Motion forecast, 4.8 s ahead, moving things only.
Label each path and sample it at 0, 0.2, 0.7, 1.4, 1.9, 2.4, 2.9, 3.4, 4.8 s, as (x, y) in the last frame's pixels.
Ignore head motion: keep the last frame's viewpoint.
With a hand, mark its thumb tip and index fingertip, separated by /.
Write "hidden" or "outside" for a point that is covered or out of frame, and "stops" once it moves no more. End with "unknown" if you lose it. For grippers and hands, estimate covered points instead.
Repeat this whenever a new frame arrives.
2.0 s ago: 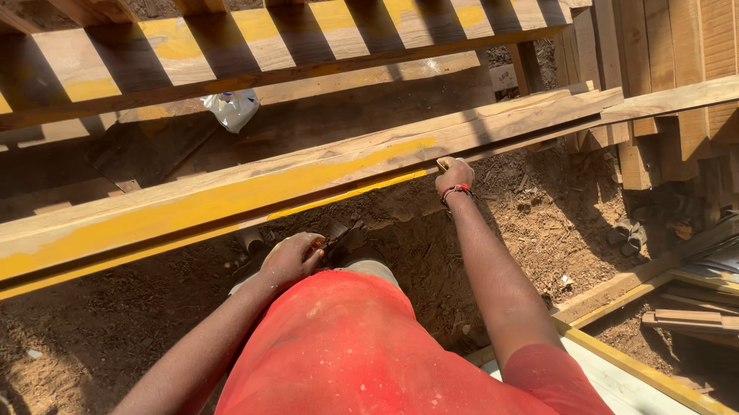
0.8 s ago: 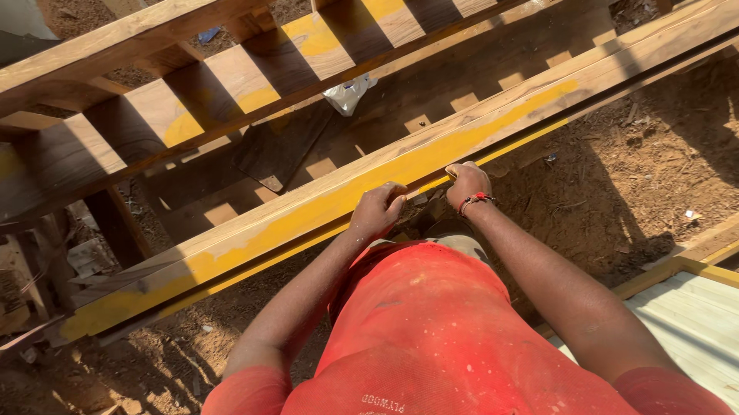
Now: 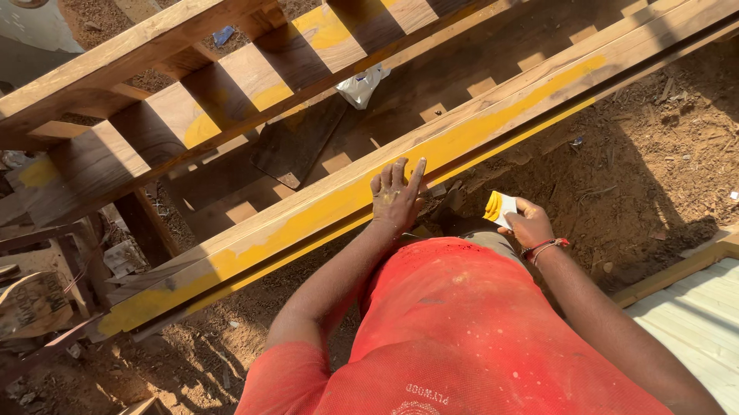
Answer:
small white putty scraper with yellow filler: (501, 209) (478, 207) (502, 181) (539, 197) (560, 160) (519, 117) (536, 133) (565, 101) (544, 109)
left hand: (419, 203)/(423, 162) (428, 197)/(431, 156) (429, 214)/(429, 181) (448, 190)/(459, 155) (504, 186)/(519, 155) (514, 189)/(521, 162) (503, 147)/(508, 131) (501, 134)/(505, 122) (495, 147)/(501, 138)
right hand: (505, 212)/(497, 201) (484, 208)/(479, 198) (521, 170)/(507, 172) (543, 199)/(541, 191) (561, 164)/(559, 149) (526, 129)/(517, 112) (540, 142)/(537, 130) (576, 114)/(568, 108) (549, 122)/(546, 116)

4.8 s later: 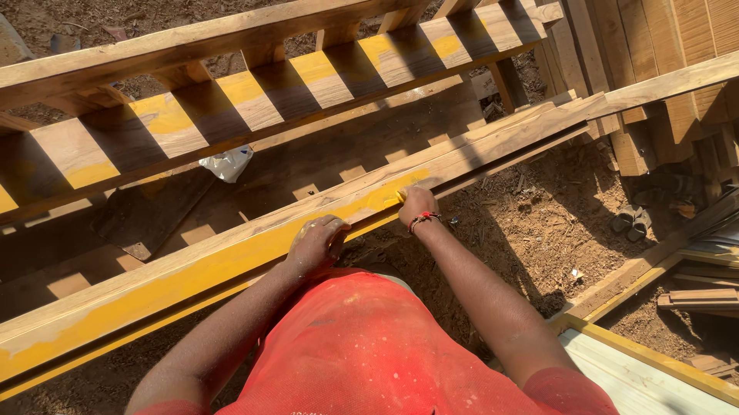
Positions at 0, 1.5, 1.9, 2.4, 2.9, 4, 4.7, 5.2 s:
small white putty scraper with yellow filler: (402, 195) (389, 201) (366, 217) (384, 193) (371, 195) (397, 199) (445, 201) (394, 177)
left hand: (341, 235)/(347, 226) (327, 230)/(328, 219) (331, 215)/(333, 205) (335, 224)/(333, 215) (344, 231)/(343, 222) (332, 214)/(332, 197) (362, 198)/(358, 163) (367, 208)/(360, 173)
right hand: (406, 207)/(404, 201) (397, 209)/(396, 203) (373, 229)/(367, 227) (396, 204)/(384, 189) (389, 203)/(375, 189) (401, 202)/(392, 194) (449, 205)/(443, 195) (407, 181)/(396, 172)

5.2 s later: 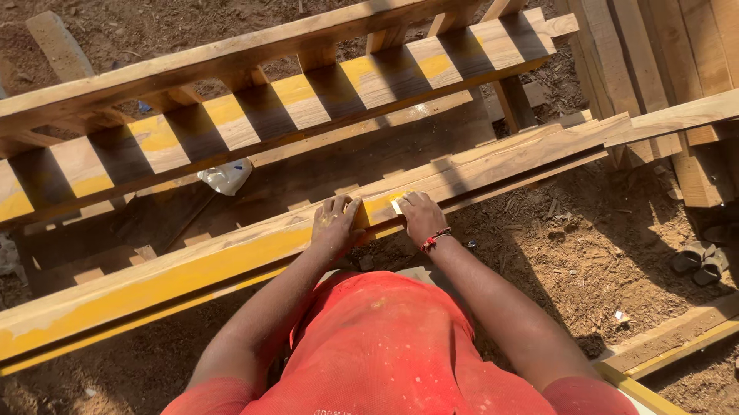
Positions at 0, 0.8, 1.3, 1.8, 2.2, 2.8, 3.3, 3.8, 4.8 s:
small white putty scraper with yellow filler: (398, 205) (455, 197) (484, 186) (501, 180) (529, 170) (521, 170) (475, 184) (394, 224) (494, 231)
left hand: (363, 235)/(359, 199) (401, 227)/(391, 197) (415, 216)/(400, 194) (418, 225)/(403, 184) (411, 221)/(402, 186) (374, 217)/(380, 192) (380, 206)/(387, 184) (378, 212)/(378, 189) (425, 238)/(417, 206)
right hand: (412, 211)/(401, 200) (460, 202)/(454, 199) (497, 196)/(484, 187) (516, 194)/(502, 182) (540, 185)/(540, 182) (520, 177)/(527, 175) (476, 194)/(477, 188) (403, 226)/(397, 220) (503, 237)/(495, 226)

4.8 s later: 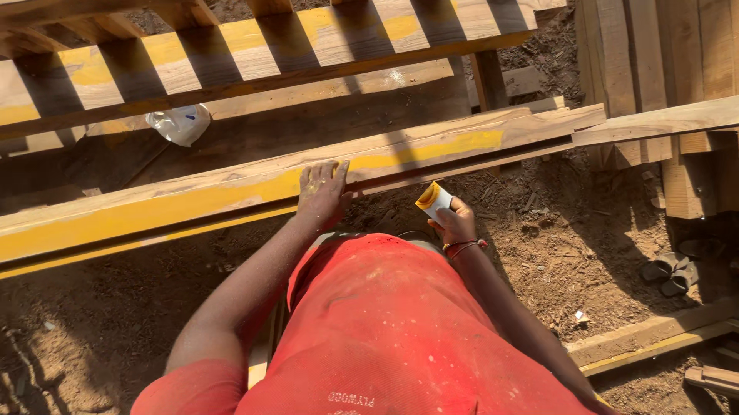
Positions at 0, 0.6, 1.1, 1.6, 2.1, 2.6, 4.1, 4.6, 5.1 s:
small white putty scraper with yellow filler: (434, 202) (412, 184) (415, 176) (424, 178) (442, 173) (404, 178) (510, 233) (533, 197) (588, 143)
left hand: (351, 196)/(347, 162) (356, 234)/(351, 219) (348, 238)/(344, 225) (350, 235)/(348, 223) (350, 233)/(347, 220) (353, 230)/(351, 216) (396, 178)/(402, 142) (446, 184)/(458, 144) (543, 168)/(555, 130)
right hand: (441, 209)/(437, 197) (422, 194)/(415, 178) (424, 193)/(416, 173) (436, 193)/(426, 175) (450, 185)/(439, 171) (415, 180)/(404, 178) (514, 245)/(515, 228) (535, 207)/(540, 191) (593, 152)/(587, 137)

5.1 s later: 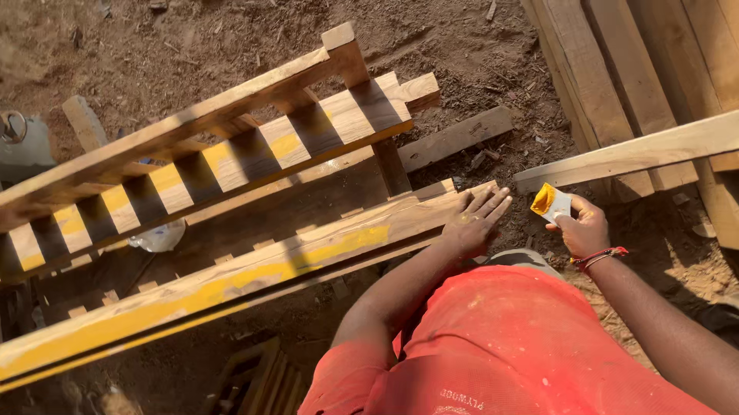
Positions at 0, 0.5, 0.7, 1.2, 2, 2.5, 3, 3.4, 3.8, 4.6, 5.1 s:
small white putty scraper with yellow filler: (552, 204) (476, 170) (437, 195) (446, 201) (394, 215) (391, 279) (446, 237) (407, 256) (423, 244) (411, 244) (454, 194)
left hand: (499, 234)/(507, 195) (298, 277)/(259, 285) (279, 303)/(241, 316) (361, 241)/(341, 214) (373, 266)/(370, 255) (425, 338)/(417, 332) (414, 327)/(409, 318) (407, 324)/(400, 314) (409, 323)/(401, 313) (409, 314)/(401, 305) (408, 310)/(400, 300)
right hand: (557, 214)/(551, 197) (484, 180)/(474, 167) (447, 202)/(435, 188) (450, 211)/(447, 194) (395, 210)/(391, 215) (408, 273)/(389, 276) (450, 237)/(436, 231) (418, 262)/(408, 257) (430, 248)/(425, 243) (430, 246)/(417, 242) (458, 204)/(448, 196)

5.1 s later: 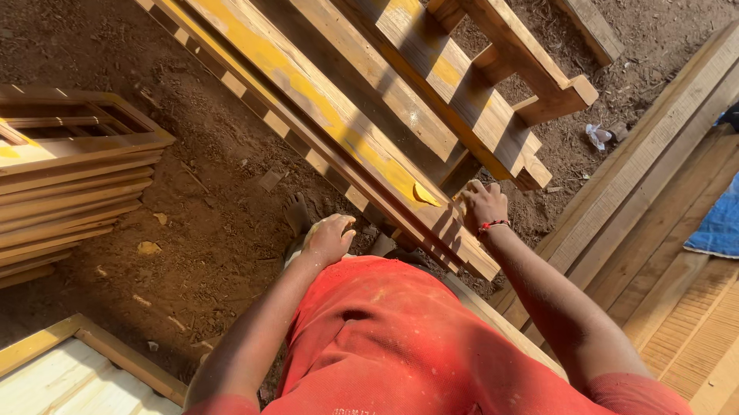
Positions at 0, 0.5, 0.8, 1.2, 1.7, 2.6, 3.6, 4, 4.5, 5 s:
small white putty scraper with yellow filler: (465, 202) (425, 195) (435, 201) (469, 216) (498, 221) (509, 230) (510, 254) (488, 246) (451, 209) (458, 223)
left hand: (352, 230)/(351, 218) (347, 220)/(347, 209) (362, 223)/(359, 213) (381, 225)/(382, 200) (438, 222)/(446, 190) (390, 210)/(392, 204) (397, 215)/(403, 203) (419, 231)/(442, 210) (401, 202)/(408, 198) (373, 191)/(379, 189)
right hand: (460, 210)/(459, 198) (430, 195)/(422, 194) (433, 220)/(435, 207) (465, 221)/(471, 221) (508, 220)/(497, 212) (498, 246)/(505, 234) (515, 260)/(513, 253) (489, 250)/(489, 240) (455, 221)/(456, 207) (454, 245)/(463, 221)

